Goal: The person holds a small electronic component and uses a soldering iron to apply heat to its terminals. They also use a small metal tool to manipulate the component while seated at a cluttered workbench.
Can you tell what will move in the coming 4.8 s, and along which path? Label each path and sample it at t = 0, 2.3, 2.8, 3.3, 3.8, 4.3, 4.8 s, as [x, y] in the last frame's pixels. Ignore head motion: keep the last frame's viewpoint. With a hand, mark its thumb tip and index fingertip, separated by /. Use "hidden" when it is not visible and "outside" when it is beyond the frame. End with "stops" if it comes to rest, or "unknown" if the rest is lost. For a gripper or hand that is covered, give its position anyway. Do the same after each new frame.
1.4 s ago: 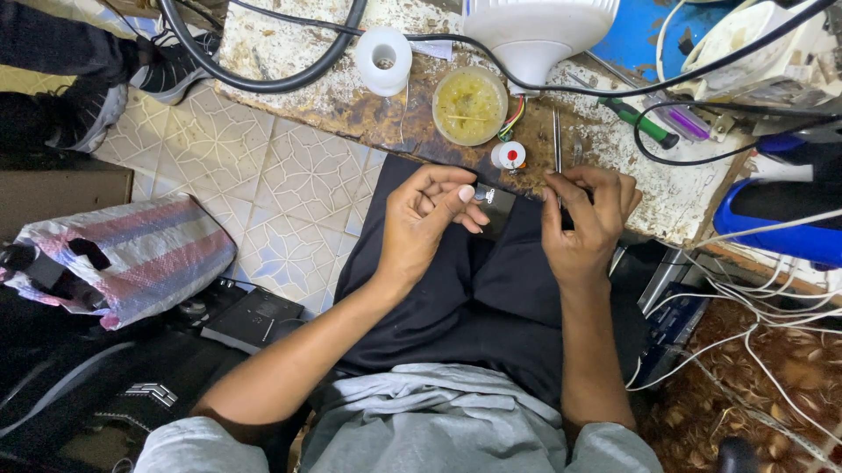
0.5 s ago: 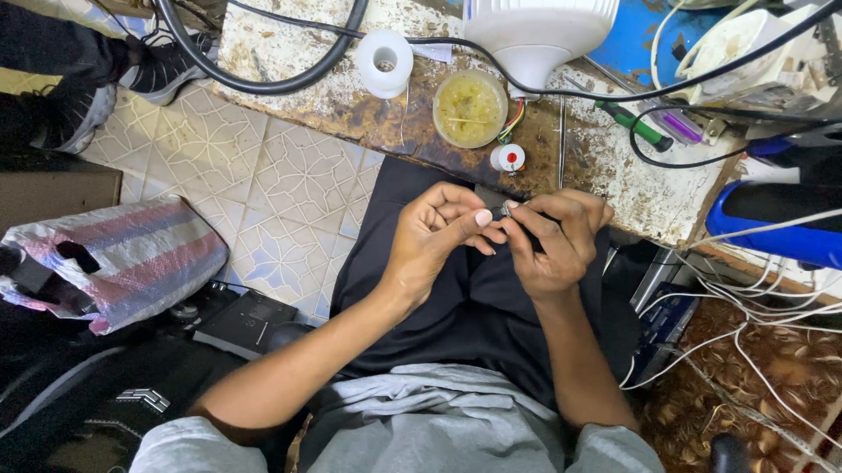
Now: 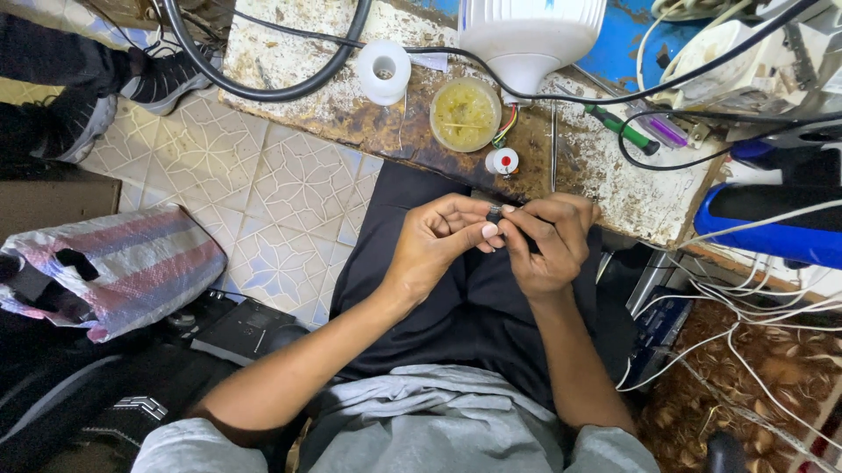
small black electronic component with metal terminals: [497, 213] [494, 224] [501, 223] [492, 223] [488, 210] [508, 186] [505, 185]
soldering iron: hidden hidden hidden [820, 350] [712, 236] [677, 217] [642, 188]
left hand: [494, 230]/[495, 209] [495, 238]/[496, 219] [497, 239]/[499, 220] [490, 232]/[489, 224] [486, 221]/[478, 222] [505, 195]/[491, 203] [498, 196]/[489, 197]

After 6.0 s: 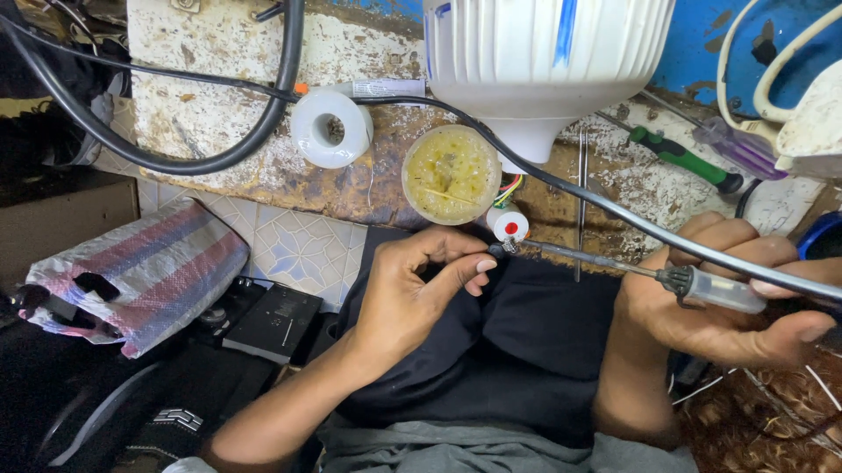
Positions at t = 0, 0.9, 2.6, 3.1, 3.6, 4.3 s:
small black electronic component with metal terminals: [504, 248] [412, 266] [360, 243] hidden hidden hidden
soldering iron: [687, 282] [660, 281] [621, 317] [631, 341] [642, 323] [633, 339]
left hand: [490, 261]/[487, 260] [410, 281]/[406, 278] [352, 263]/[353, 260] [412, 185]/[371, 218] [411, 171]/[371, 201] [410, 171]/[365, 207]
right hand: [809, 320]/[756, 283] [681, 291]/[683, 304] [719, 377]/[668, 339] [701, 436]/[680, 359] [756, 409]/[698, 354] [707, 428]/[673, 355]

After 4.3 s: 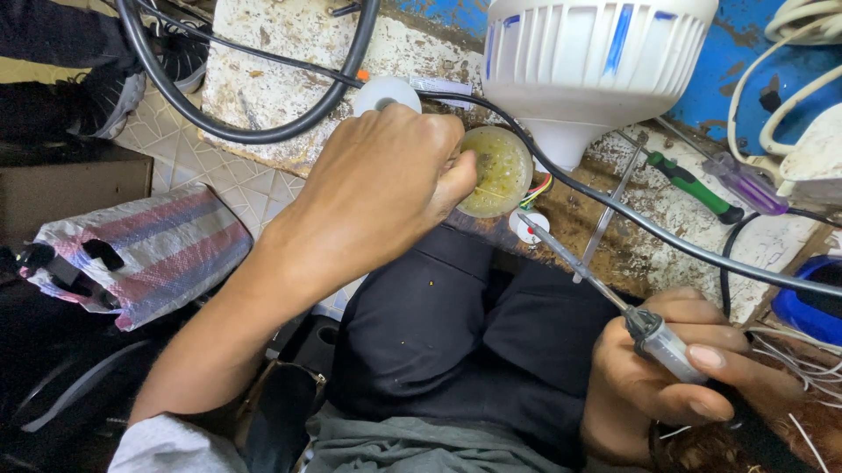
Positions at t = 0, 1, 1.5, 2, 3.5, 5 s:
soldering iron: [649, 331] [647, 328] [650, 328] [655, 336] [526, 280] [582, 294]
left hand: [460, 154]/[414, 182] [463, 159]/[418, 185] [462, 158]/[418, 183] [457, 176]/[420, 204] [384, 220]/[391, 233] [386, 233]/[392, 244]
right hand: [718, 407]/[682, 353] [735, 418]/[690, 355] [714, 395]/[684, 352] [725, 415]/[692, 357] [557, 310]/[581, 292] [631, 304]/[639, 301]

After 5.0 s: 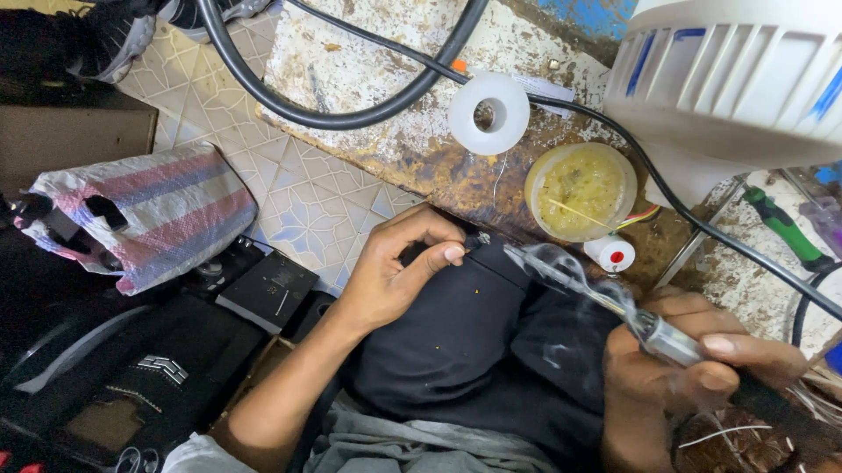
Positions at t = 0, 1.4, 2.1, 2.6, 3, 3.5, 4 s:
small black electronic component with metal terminals: [476, 240] [482, 255] stops
right hand: [714, 353]/[715, 347] [730, 353]/[718, 328] [731, 351]/[722, 329] [735, 346]/[716, 326] [729, 350]/[717, 327] stops

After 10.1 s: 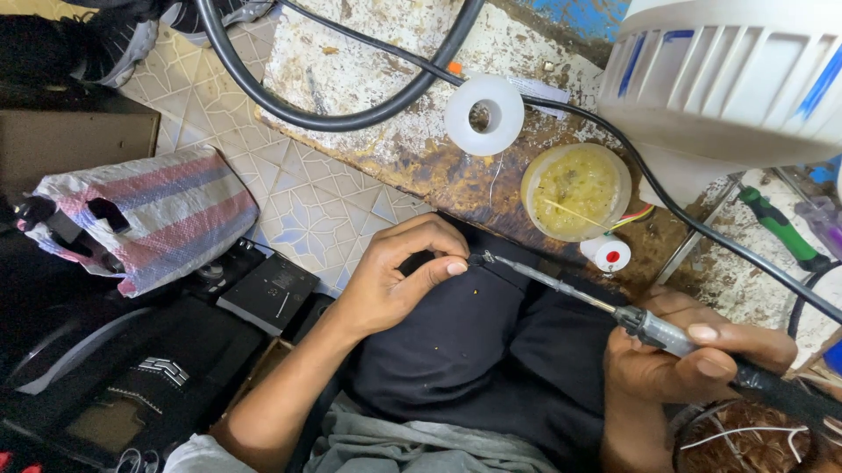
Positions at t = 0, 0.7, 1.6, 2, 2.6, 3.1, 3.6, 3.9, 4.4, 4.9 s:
small black electronic component with metal terminals: [480, 256] [480, 256] [467, 236] [467, 236] [474, 245] stops
soldering iron: [639, 322] [640, 320] [613, 298] [609, 294] [640, 304] stops
left hand: [462, 262]/[464, 265] [462, 261]/[464, 265] [452, 243]/[451, 256] [452, 243]/[451, 256] [459, 249]/[459, 260] stops
right hand: [721, 358]/[714, 333] [721, 357]/[717, 332] [659, 335]/[676, 318] [651, 336]/[674, 313] [717, 327]/[720, 316] [716, 316]/[716, 305] [717, 315]/[714, 308] [718, 314]/[711, 305] [717, 317]/[715, 307] [718, 317]/[718, 309]

